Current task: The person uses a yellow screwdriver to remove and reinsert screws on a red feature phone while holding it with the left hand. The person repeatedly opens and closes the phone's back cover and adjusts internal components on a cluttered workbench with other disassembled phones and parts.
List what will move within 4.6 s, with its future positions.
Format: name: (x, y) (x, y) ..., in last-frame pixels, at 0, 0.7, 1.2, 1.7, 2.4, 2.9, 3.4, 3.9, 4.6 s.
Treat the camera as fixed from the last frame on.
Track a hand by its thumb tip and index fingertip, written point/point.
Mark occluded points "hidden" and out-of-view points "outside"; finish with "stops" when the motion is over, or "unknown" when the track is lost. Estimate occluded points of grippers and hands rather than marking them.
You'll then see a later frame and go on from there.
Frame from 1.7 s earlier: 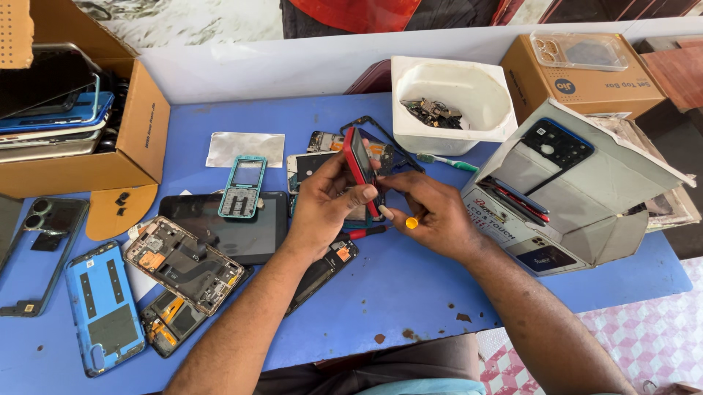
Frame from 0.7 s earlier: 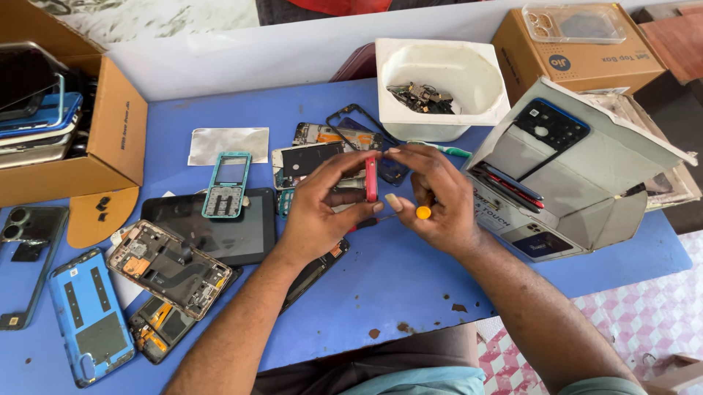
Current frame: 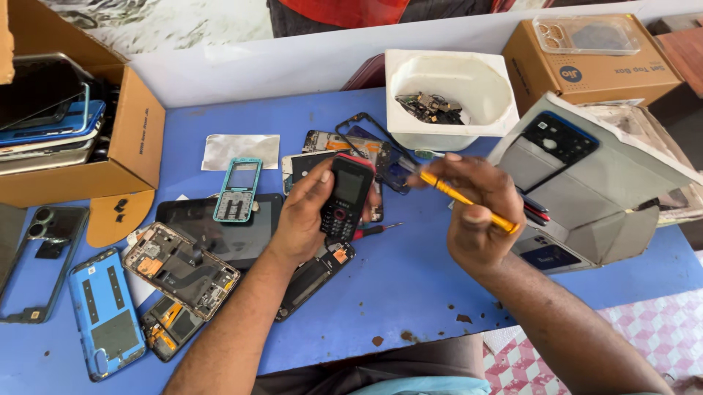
red feature phone: (346, 199) (362, 202) (368, 197) (369, 194) (351, 190) (353, 190) (364, 199) (363, 184) (355, 182)
yellow screwdriver: (456, 196) (430, 174) (437, 169) (446, 170) (424, 193) (436, 186) (439, 182) (444, 172) (431, 177)
left hand: (326, 171)/(367, 169) (369, 196)/(360, 157) (381, 213)/(372, 163) (363, 199)/(373, 162) (331, 165)/(361, 144) (333, 165)/(367, 145) (357, 186)/(374, 156) (379, 196)/(357, 144) (376, 191)/(352, 143)
right hand: (480, 217)/(459, 163) (392, 197)/(392, 171) (391, 200)/(397, 174) (385, 208)/(396, 177) (392, 208)/(363, 196) (410, 201)/(375, 177) (412, 198)/(382, 173) (430, 200)/(440, 145) (463, 232)/(416, 162)

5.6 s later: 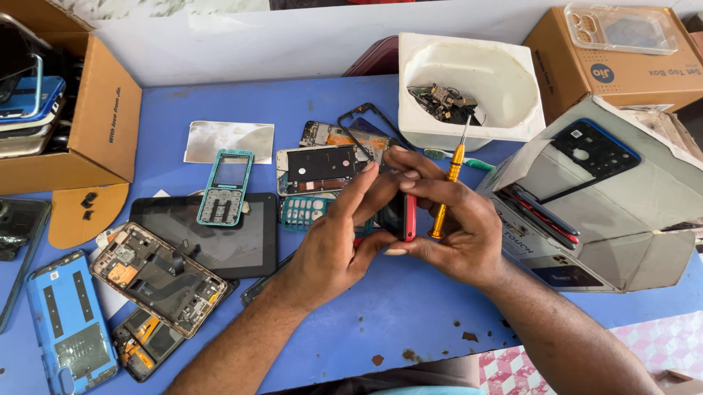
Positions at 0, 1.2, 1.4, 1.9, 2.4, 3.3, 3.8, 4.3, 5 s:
red feature phone: (403, 214) (398, 224) (393, 230) (391, 236) (396, 235) (396, 227) (408, 214) (408, 212) (389, 202)
yellow screwdriver: (451, 180) (443, 190) (433, 197) (428, 197) (434, 194) (430, 193) (436, 180) (429, 182) (417, 182)
left hand: (393, 244)/(371, 172) (399, 245)/(382, 200) (401, 251)/(378, 203) (405, 262)/(377, 211) (406, 257)/(380, 232) (402, 248)/(382, 212) (401, 240)/(403, 186) (411, 247)/(407, 185) (390, 220)/(383, 167)
right hand: (399, 252)/(408, 185) (391, 265)/(397, 198) (388, 273)/(392, 205) (389, 274)/(388, 211) (389, 271)/(393, 209) (385, 252)/(392, 200) (409, 247)/(401, 181) (417, 236)/(402, 175) (381, 242)/(391, 165)

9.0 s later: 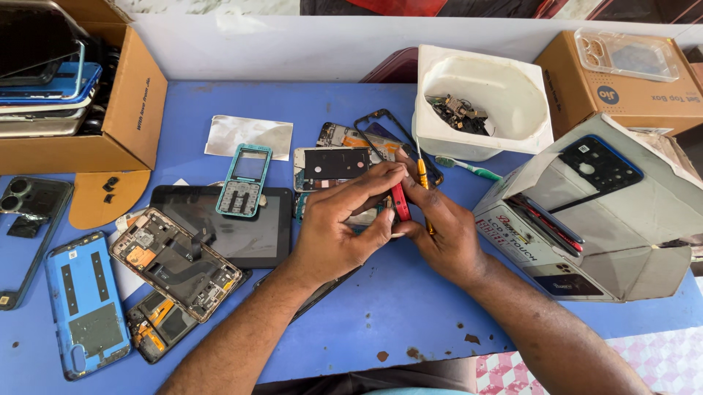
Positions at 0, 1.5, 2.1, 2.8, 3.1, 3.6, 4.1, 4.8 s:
red feature phone: (399, 201) (413, 197) (419, 202) (417, 212) (406, 227) (386, 239) (389, 236) (392, 202)
yellow screwdriver: (424, 182) (449, 196) (489, 209) (461, 249) (479, 249) (474, 249) (465, 218) (453, 191)
left hand: (392, 214)/(399, 171) (398, 225)/(402, 162) (395, 225)/(405, 165) (396, 234)/(406, 171) (398, 240)/(407, 179) (405, 225)/(417, 185) (406, 220)/(405, 178) (392, 192)/(377, 159)
right hand: (390, 228)/(403, 171) (396, 224)/(414, 184) (463, 231)/(478, 178) (476, 267)/(448, 232) (498, 266)/(462, 231) (479, 253)/(464, 231) (453, 231)/(453, 203) (421, 201)/(421, 182)

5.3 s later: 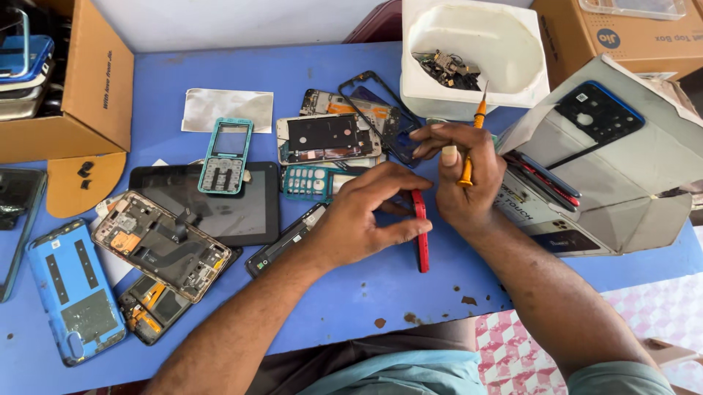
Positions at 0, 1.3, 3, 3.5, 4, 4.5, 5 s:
red feature phone: (420, 229) (384, 140) (382, 133) (375, 137) (372, 136) (360, 144) (336, 166)
yellow screwdriver: (475, 137) (431, 156) (434, 151) (431, 151) (426, 150) (416, 157) (388, 169)
left hand: (429, 231)/(428, 187) (357, 158)/(332, 112) outside unknown
right hand: (447, 152)/(442, 128) (407, 164)/(398, 138) (398, 160)/(403, 129) (393, 167)/(399, 134) (388, 164)/(393, 133) (378, 169)/(386, 141) (351, 187)/(357, 158)

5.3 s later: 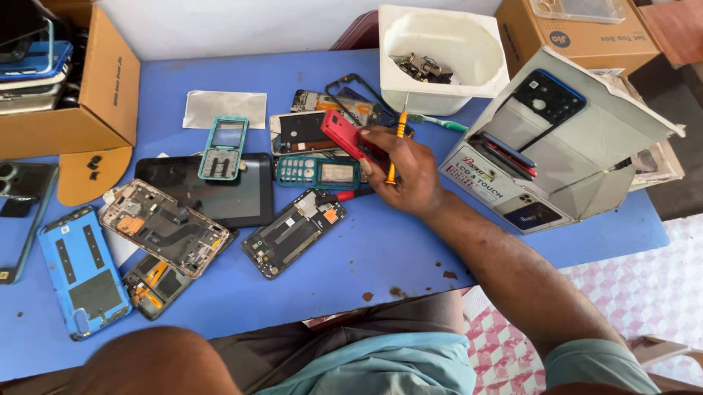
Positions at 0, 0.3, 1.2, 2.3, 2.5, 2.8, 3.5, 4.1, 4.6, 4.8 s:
red feature phone: (351, 139) (369, 133) (350, 113) (303, 104) (302, 104) (307, 106) (305, 107) (311, 111) stops
yellow screwdriver: (398, 140) (415, 138) (420, 121) (378, 153) (379, 172) (377, 170) (375, 168) (378, 160) (378, 165) (379, 170)
left hand: (395, 262)/(412, 267) (417, 254)/(439, 267) (349, 121)/(350, 79) (273, 85)/(319, 84) (293, 89)/(314, 80) (321, 101)/(320, 85) (321, 101)/(319, 83) (323, 104)/(324, 95) (329, 106)/(328, 89) (330, 105)/(329, 90)
right hand: (367, 161)/(372, 135) (385, 152)/(390, 127) (375, 150)/(391, 110) (371, 153)/(380, 133) (364, 164)/(369, 152) (362, 162)/(368, 153) (355, 164)/(363, 153) (359, 162)/(370, 149) (356, 165)/(370, 151) (351, 168)/(367, 153)

